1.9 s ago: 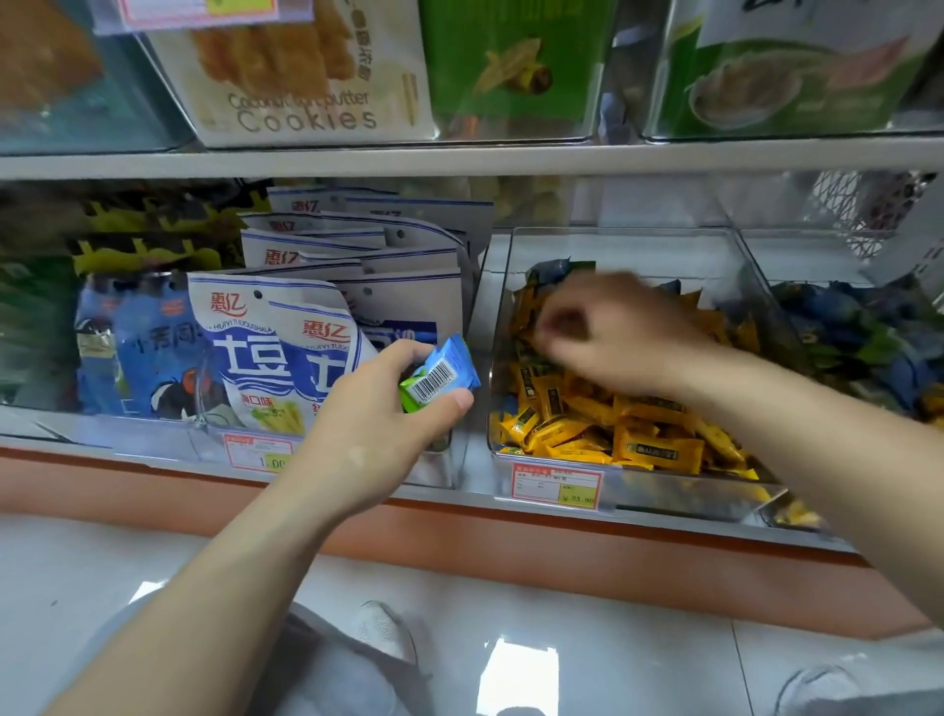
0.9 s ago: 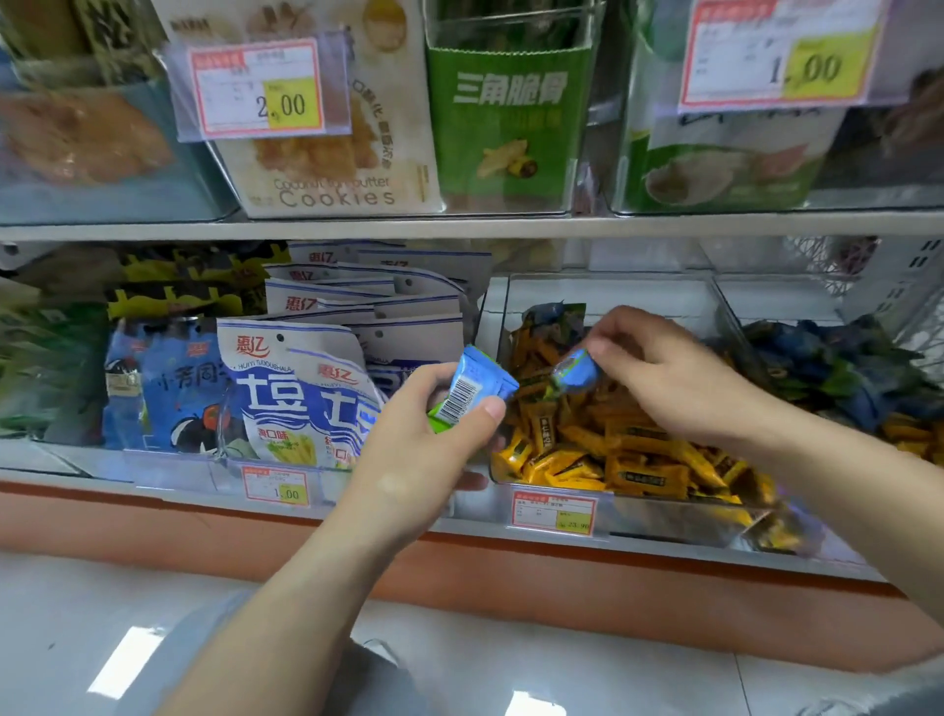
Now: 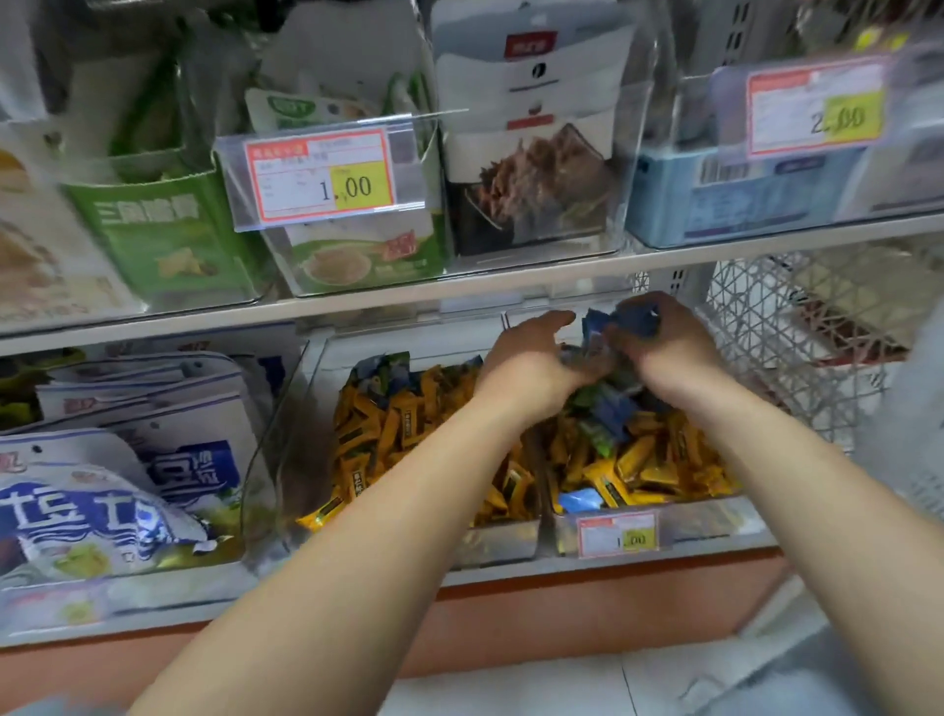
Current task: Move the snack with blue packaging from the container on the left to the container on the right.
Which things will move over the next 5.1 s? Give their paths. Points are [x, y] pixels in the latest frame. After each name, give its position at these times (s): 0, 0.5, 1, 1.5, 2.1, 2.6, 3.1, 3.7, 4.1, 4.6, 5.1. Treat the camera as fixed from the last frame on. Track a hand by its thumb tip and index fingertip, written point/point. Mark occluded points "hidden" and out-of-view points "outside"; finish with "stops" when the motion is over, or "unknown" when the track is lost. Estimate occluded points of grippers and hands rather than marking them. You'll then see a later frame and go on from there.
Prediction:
blue and green snack packet: hidden hidden hidden hidden hidden [341, 432] [271, 451] [271, 442] [322, 446] [578, 345] hidden
bunch of blue and green snack packets: [383, 373] [383, 373] [383, 373] [383, 373] [383, 373] [383, 373] [372, 368] [378, 345] [434, 376] [627, 312] hidden
left hand: [613, 359]/[578, 316] [303, 451]/[291, 408] [288, 470]/[273, 429] [287, 474]/[271, 437] [282, 483]/[273, 446] [332, 440]/[320, 403] [286, 452]/[264, 435] [287, 444]/[264, 429] [330, 447]/[316, 422] [580, 345]/[573, 313] [402, 380]/[391, 361]
right hand: [604, 324]/[615, 312] [421, 428]/[420, 409] [362, 482]/[362, 463] [375, 443]/[351, 438] [361, 454]/[343, 423] [336, 415]/[341, 406] [353, 393]/[362, 352] [357, 369]/[358, 326] [406, 375]/[418, 340] [608, 320]/[616, 287] [460, 388]/[454, 362]

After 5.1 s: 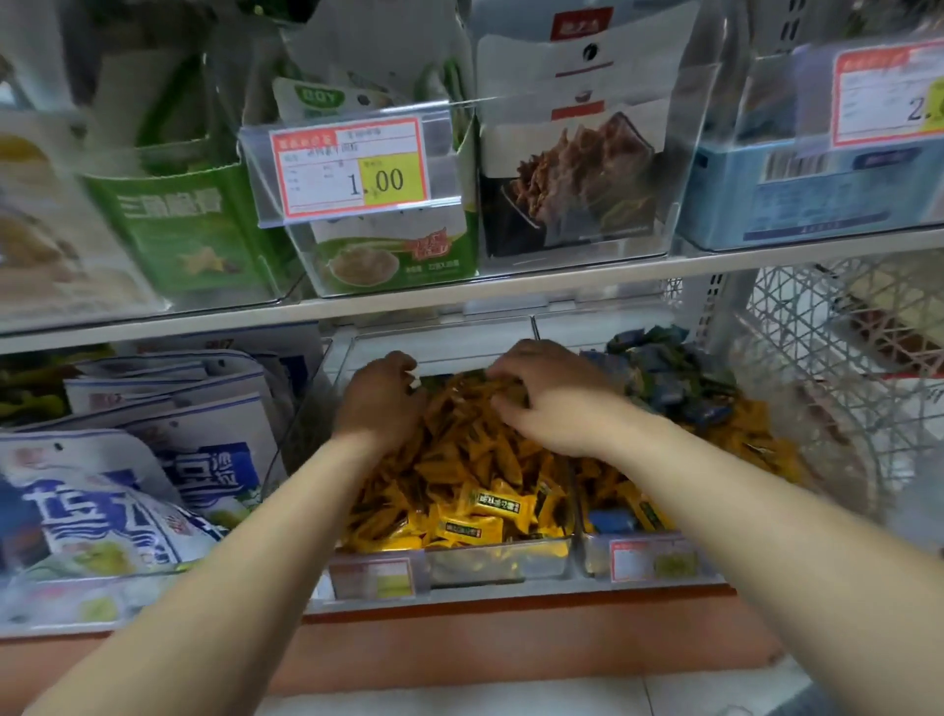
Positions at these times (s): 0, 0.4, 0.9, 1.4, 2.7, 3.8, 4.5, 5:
blue and green snack packet: [413, 398] [421, 393] [409, 360] [473, 363] hidden hidden hidden hidden
left hand: [425, 384]/[414, 364] [444, 412]/[427, 384] [403, 345]/[399, 340] [448, 359]/[460, 358] [437, 392]/[445, 387] [532, 382]/[528, 368] [437, 418]/[419, 429] [468, 439]/[464, 403]
right hand: [486, 396]/[480, 367] [470, 425]/[475, 405] [477, 406]/[466, 370] [453, 377]/[459, 338] [462, 445]/[448, 403] [598, 329]/[604, 298] [512, 415]/[508, 354] [515, 415]/[509, 352]

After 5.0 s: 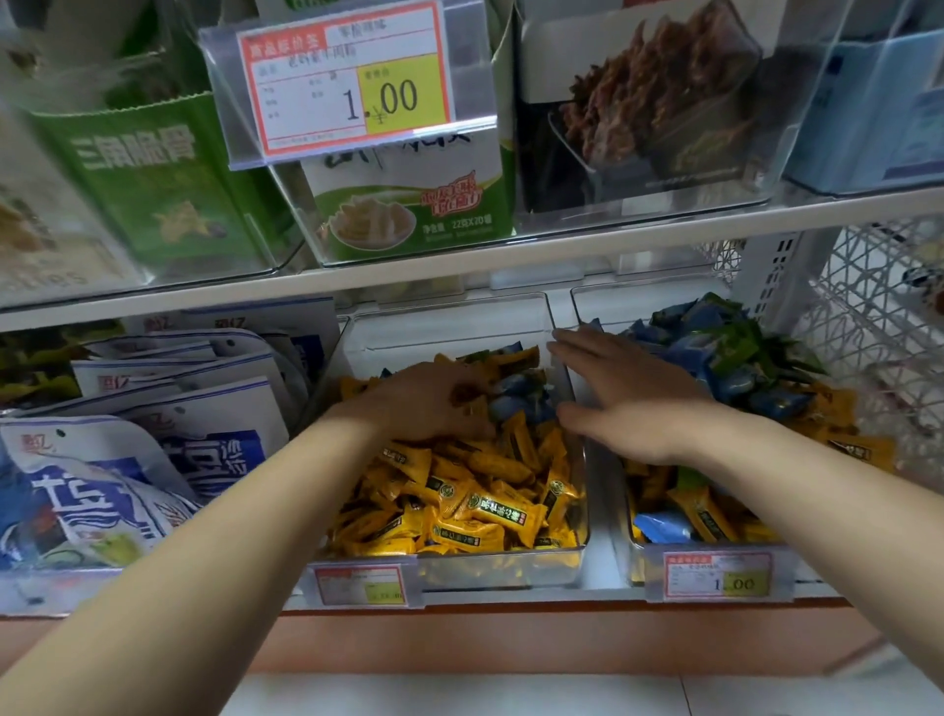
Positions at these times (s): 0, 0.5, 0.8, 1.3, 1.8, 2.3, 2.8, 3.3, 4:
bunch of blue and green snack packets: [518, 397] [524, 382] [534, 404] [473, 323] [516, 359] [591, 346] [733, 330] hidden hidden
left hand: [497, 427]/[492, 387] [549, 404]/[531, 375] [546, 426]/[544, 391] [501, 324]/[493, 324] [505, 333]/[514, 341] [546, 337]/[547, 335] [719, 365]/[691, 283] [556, 523]/[541, 459] [535, 424]/[532, 418]
right hand: [552, 403]/[544, 331] [549, 403]/[542, 331] [550, 403]/[544, 331] [544, 407]/[541, 332] [518, 365]/[506, 349] [579, 326]/[582, 316] [741, 320]/[749, 291] [544, 438]/[544, 352] [549, 443]/[542, 351]

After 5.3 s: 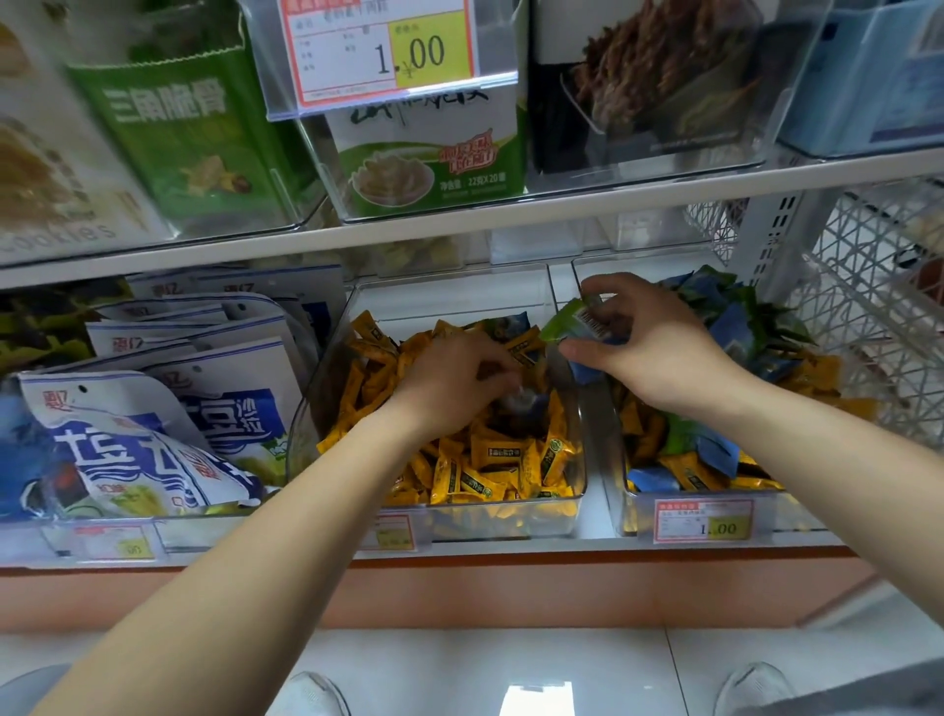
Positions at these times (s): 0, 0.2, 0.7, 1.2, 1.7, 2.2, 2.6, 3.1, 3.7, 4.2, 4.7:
blue and green snack packet: [578, 331] [591, 302] [604, 300] hidden hidden hidden hidden hidden hidden hidden hidden
blue and green snack packet: [518, 403] [523, 343] [590, 349] hidden hidden hidden hidden hidden hidden hidden hidden
bunch of blue and green snack packets: [504, 326] [506, 326] [509, 325] [512, 325] [513, 316] [527, 343] [520, 327] [531, 350] [495, 317] [660, 295] hidden
left hand: [515, 373]/[520, 378] [495, 315]/[506, 322] [543, 325]/[552, 332] [502, 322]/[506, 306] [521, 315]/[507, 324] [535, 344]/[538, 333] [526, 331]/[523, 324] [545, 365]/[540, 345] [498, 293]/[497, 285] [675, 291]/[649, 285] [532, 311]/[538, 310]
right hand: [556, 345]/[573, 286] [567, 321]/[578, 294] [574, 309]/[585, 284] [592, 298]/[607, 252] [554, 348]/[561, 302] [557, 349]/[559, 322] [556, 350]/[557, 323] [556, 350]/[558, 323] [524, 329]/[530, 281] [676, 312]/[665, 279] [610, 326]/[612, 289]

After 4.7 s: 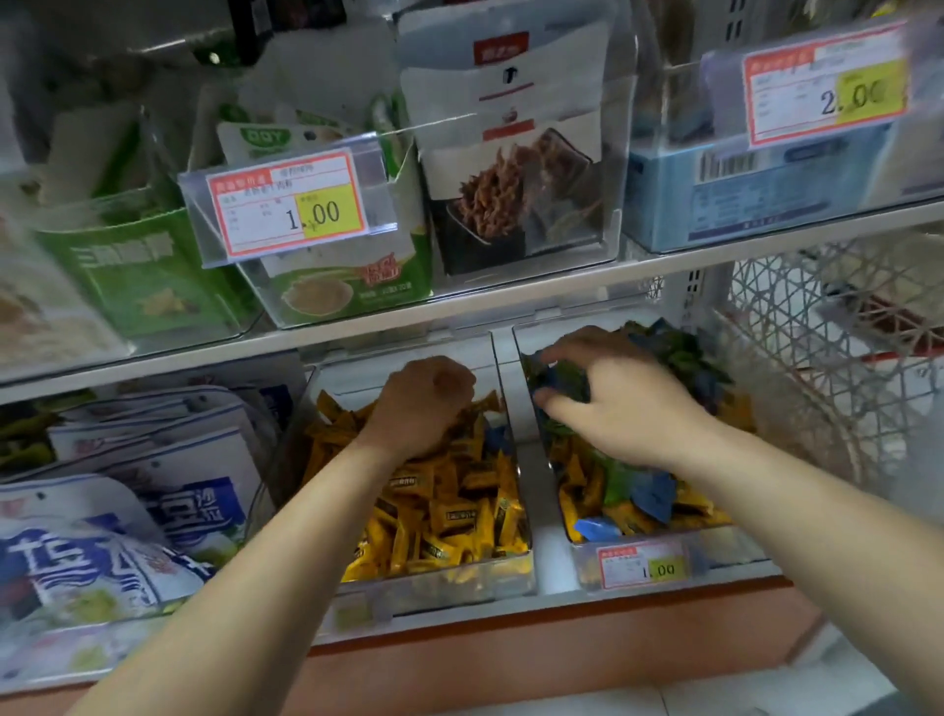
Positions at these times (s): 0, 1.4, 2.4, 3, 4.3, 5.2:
blue and green snack packet: [496, 434] [426, 388] [649, 342] hidden hidden hidden
left hand: [472, 380]/[478, 377] [414, 377]/[419, 371] [476, 461]/[481, 449] [365, 490]/[361, 468] [419, 498]/[419, 454] [415, 494]/[413, 448]
right hand: [533, 390]/[536, 356] [435, 392]/[439, 341] [629, 351]/[633, 318] [416, 423]/[416, 397] [433, 410]/[455, 403] [420, 391]/[411, 383]

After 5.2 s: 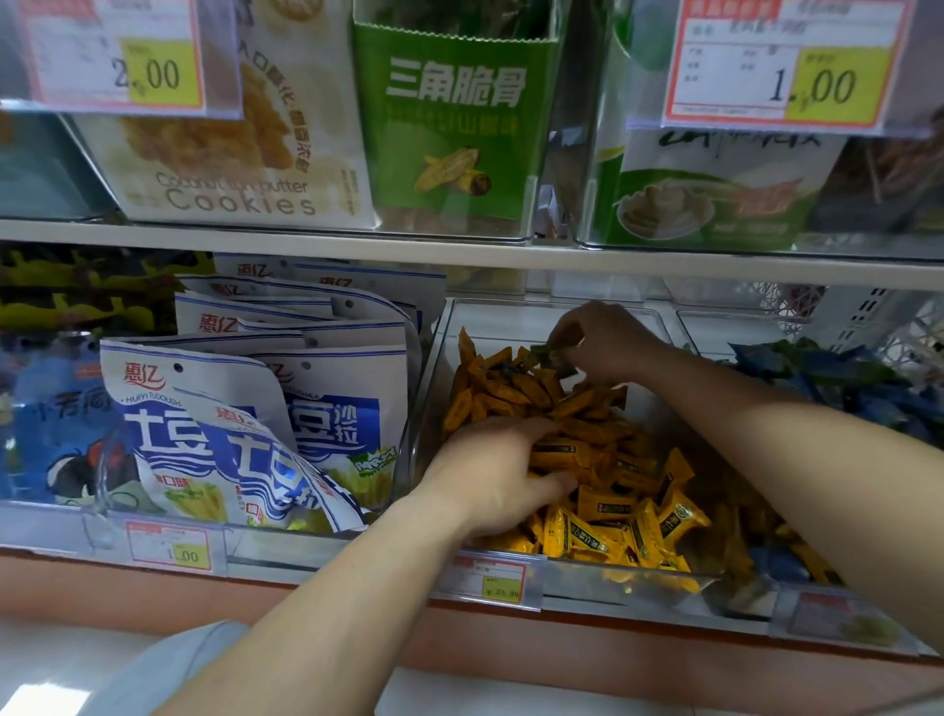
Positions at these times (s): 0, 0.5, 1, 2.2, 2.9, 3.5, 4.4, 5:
blue and green snack packet: [552, 357] [482, 362] [454, 366] [612, 426] [785, 374] hidden hidden hidden
left hand: [575, 471]/[564, 418] [493, 371]/[479, 339] [473, 379]/[457, 354] [616, 433]/[584, 383] [586, 460]/[548, 411] [442, 449]/[430, 398] [435, 469]/[412, 403] [463, 447]/[438, 373]
right hand: [558, 356]/[548, 344] [535, 346]/[527, 349] [516, 359]/[513, 359] [657, 384]/[612, 397] [792, 372]/[788, 344] [478, 481]/[458, 429] [508, 466]/[526, 442] [511, 422]/[497, 385]

